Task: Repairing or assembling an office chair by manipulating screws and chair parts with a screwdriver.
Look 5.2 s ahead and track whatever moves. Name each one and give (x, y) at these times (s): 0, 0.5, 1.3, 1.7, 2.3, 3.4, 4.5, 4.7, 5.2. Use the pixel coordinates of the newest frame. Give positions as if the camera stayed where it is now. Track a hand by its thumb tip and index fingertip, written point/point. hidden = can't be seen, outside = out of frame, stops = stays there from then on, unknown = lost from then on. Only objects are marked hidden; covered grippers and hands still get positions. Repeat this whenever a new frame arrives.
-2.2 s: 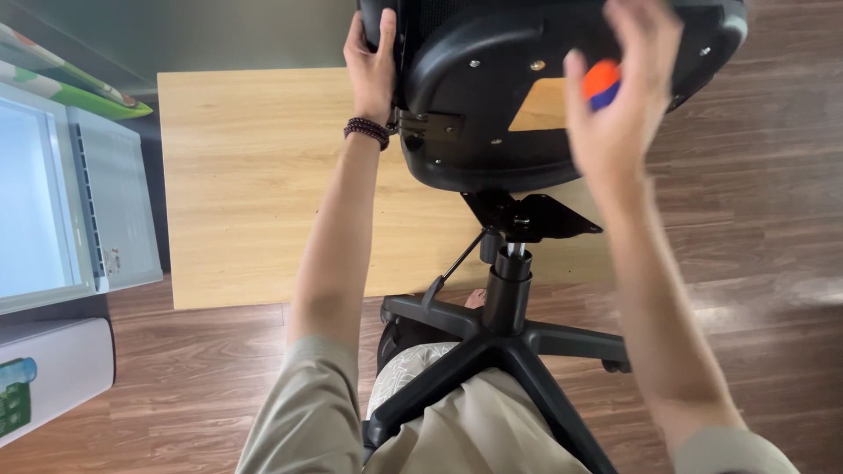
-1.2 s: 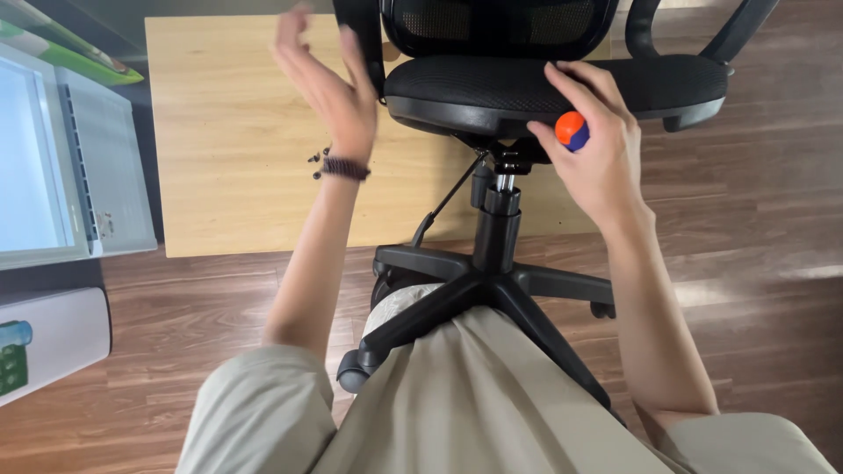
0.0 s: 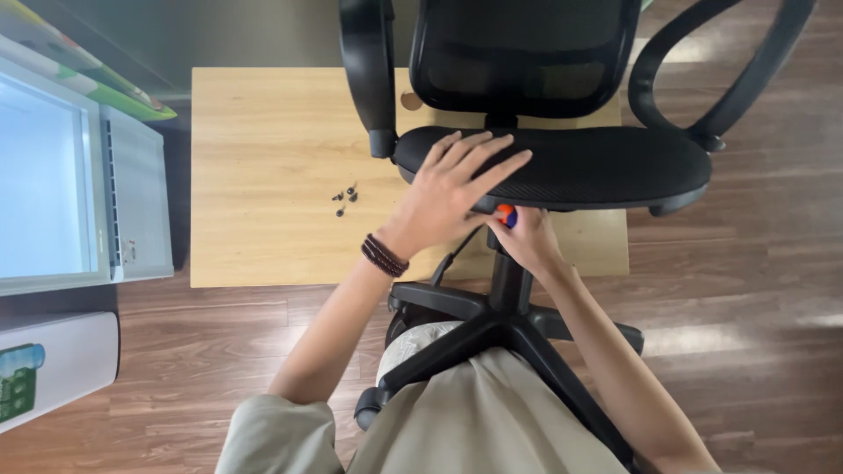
black chair seat with mesh backrest and armrests: (547, 158) (543, 138) (541, 160) (549, 146) (569, 139) (538, 151) (517, 128) (517, 122) (527, 127)
orange and blue screwdriver: (506, 216) (532, 246) (487, 305) (614, 233) (587, 218) (578, 197) stops
left hand: (495, 216)/(528, 151) (494, 217)/(522, 146) (492, 216)/(521, 150) (499, 203)/(527, 141) (496, 196)/(531, 137) (492, 204)/(522, 142) (477, 169)/(512, 109) (480, 160)/(514, 99) (472, 180)/(518, 103)
right hand: (488, 215)/(501, 192) (520, 266)/(523, 241) (483, 329)/(467, 308) (600, 217)/(604, 214) (581, 174)/(598, 163) (500, 209)/(503, 206) (497, 209)/(498, 210) (495, 211)/(495, 214) (505, 204)/(518, 231)

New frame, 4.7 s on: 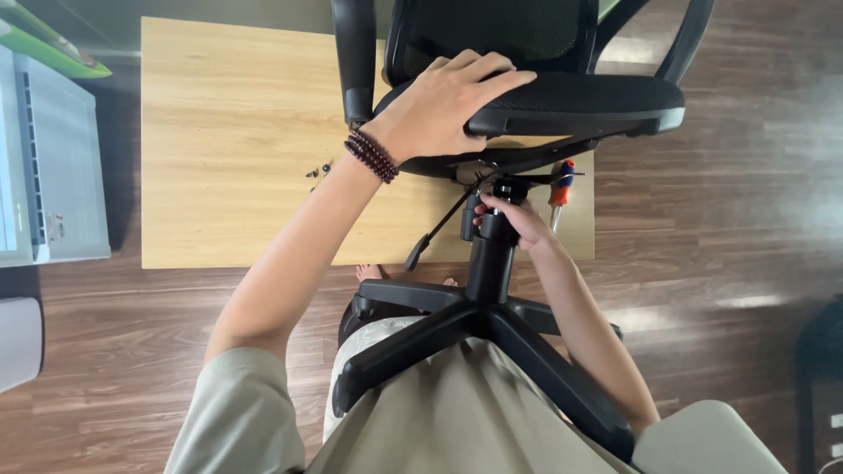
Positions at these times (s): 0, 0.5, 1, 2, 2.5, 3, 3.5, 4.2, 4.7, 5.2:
black chair seat with mesh backrest and armrests: (527, 99) (535, 105) (551, 117) (521, 103) (524, 103) (538, 112) (533, 112) (514, 109) (513, 119) (511, 111)
black wheeled chair base with column and mounting plate: (487, 287) (478, 281) (485, 280) (473, 279) (479, 285) (492, 289) (485, 289) (488, 294) (521, 298) (523, 291)
left hand: (483, 137)/(528, 72) (471, 159)/(531, 78) (481, 162)/(537, 100) (484, 150)/(528, 84) (490, 120)/(543, 84) (495, 131)/(545, 85) (489, 129)/(544, 96) (487, 136)/(534, 94) (489, 146)/(540, 112) (472, 149)/(528, 101)
right hand: (484, 196)/(482, 199) (492, 189)/(503, 218) (499, 200)/(516, 185) (468, 156)/(486, 165) (473, 169)/(476, 164) (493, 172)/(507, 167) (482, 204)/(501, 206) (489, 208)/(500, 195) (507, 202)/(511, 195) (509, 208)/(523, 182)

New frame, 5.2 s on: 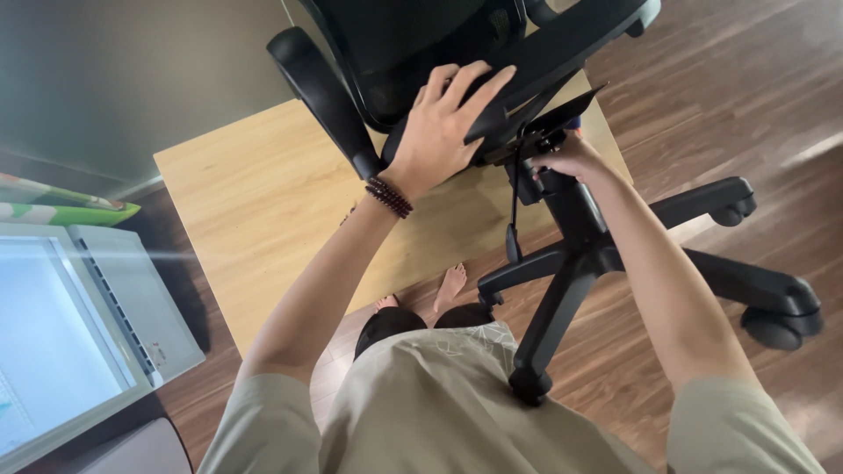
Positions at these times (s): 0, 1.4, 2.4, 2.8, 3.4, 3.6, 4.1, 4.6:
black chair seat with mesh backrest and armrests: (494, 82) (507, 87) (468, 85) (457, 82) (464, 90) (473, 89) (474, 90) (467, 85)
black wheeled chair base with column and mounting plate: (584, 232) (569, 230) (584, 234) (595, 237) (599, 249) (603, 251) (614, 252) (611, 246)
left hand: (476, 133)/(507, 66) (508, 150)/(547, 72) (458, 111)/(464, 17) (423, 103)/(414, 14) (384, 57)/(391, 42) (324, 32)/(313, 1) (245, 44)/(292, 53) (316, 34)/(333, 70)
right hand: (532, 164)/(532, 134) (519, 171)/(524, 127) (529, 180)/(537, 148) (539, 185)/(538, 149) (548, 198)/(549, 158) (554, 201)/(552, 168) (566, 196)/(562, 178) (565, 192)/(564, 184)

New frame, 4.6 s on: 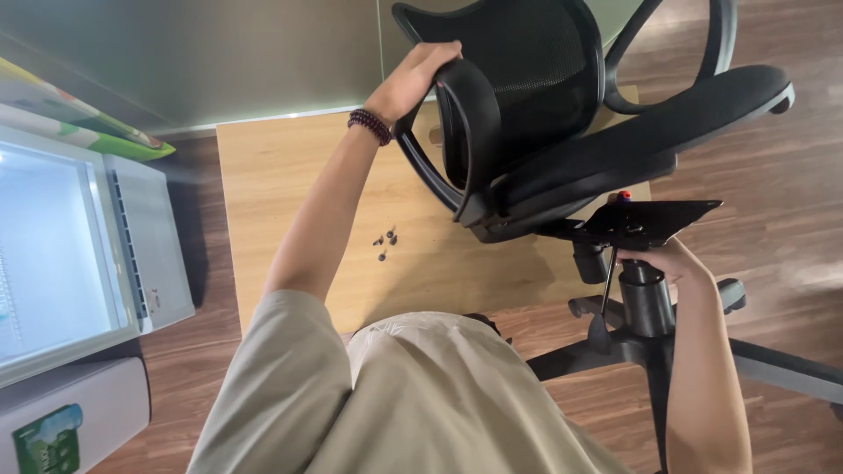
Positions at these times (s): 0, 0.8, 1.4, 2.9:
black chair seat with mesh backrest and armrests: (580, 132) (646, 140) (697, 147) (663, 159)
black wheeled chair base with column and mounting plate: (648, 319) (638, 299) (628, 302) (609, 304)
left hand: (454, 40)/(451, 76) (641, 59)/(571, 90) outside/(701, 75) (828, 32)/(684, 112)
right hand: (618, 252)/(618, 244) (603, 248)/(617, 222) (606, 225)/(614, 206) (618, 239)/(615, 240)

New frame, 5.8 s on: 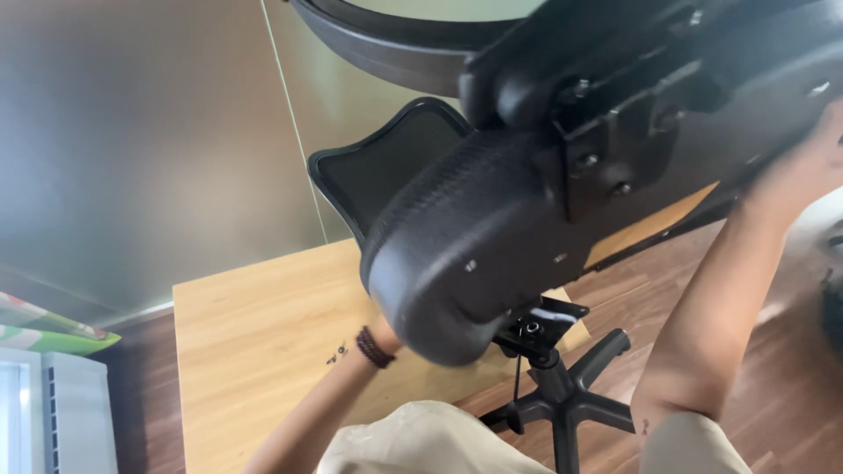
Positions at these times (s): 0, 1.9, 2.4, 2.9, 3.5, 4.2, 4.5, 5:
black chair seat with mesh backrest and armrests: (566, 184) (483, 247) (461, 238) (463, 228) (488, 207) (483, 214) (481, 222) (493, 221)
black wheeled chair base with column and mounting plate: (558, 388) (558, 388) (558, 388) (558, 388) (558, 388) (578, 383) (581, 373) (579, 383)
left hand: (447, 341)/(431, 261) (668, 165)/(624, 166) (568, 208)/(534, 137) (551, 216)/(519, 148) (553, 212)/(521, 151) (548, 218)/(516, 156) (554, 220)/(523, 155) (562, 224)/(532, 161)
right hand: (834, 107)/(809, 69) (567, 250)/(536, 241) (525, 247)/(491, 243) (526, 243)/(501, 232) (522, 262)/(513, 262) (572, 359)/(575, 335) (543, 344)/(546, 324) (536, 337)/(538, 326)

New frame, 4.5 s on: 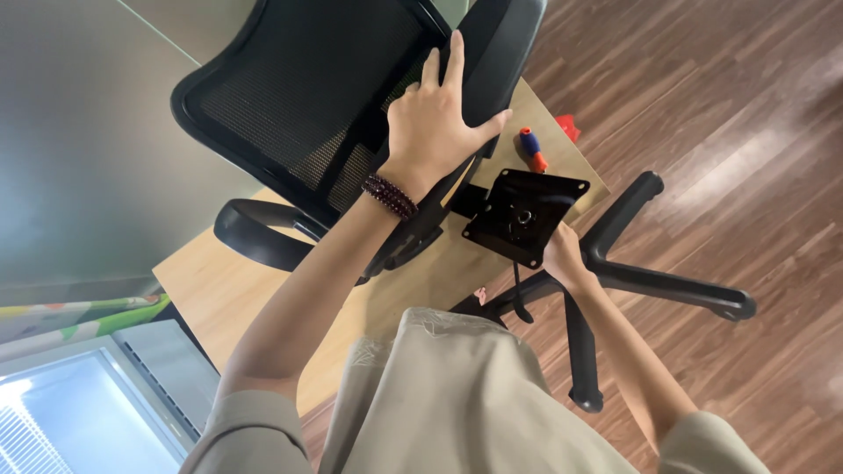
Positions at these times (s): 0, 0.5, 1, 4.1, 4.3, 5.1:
black chair seat with mesh backrest and armrests: (415, 138) (431, 132) (439, 150) (486, 171) (491, 168) (510, 154)
black wheeled chair base with column and mounting plate: (573, 261) (574, 271) (583, 279) (573, 285) (565, 284) (551, 283)
left hand: (506, 115)/(451, 30) (518, 117)/(468, 33) (511, 117)/(464, 36) (524, 179)/(493, 112) unknown
right hand: (531, 238)/(533, 217) (524, 232)/(524, 220) (512, 228)/(532, 183) (487, 203)/(490, 183) (491, 196)/(492, 169) (510, 192)/(493, 171)

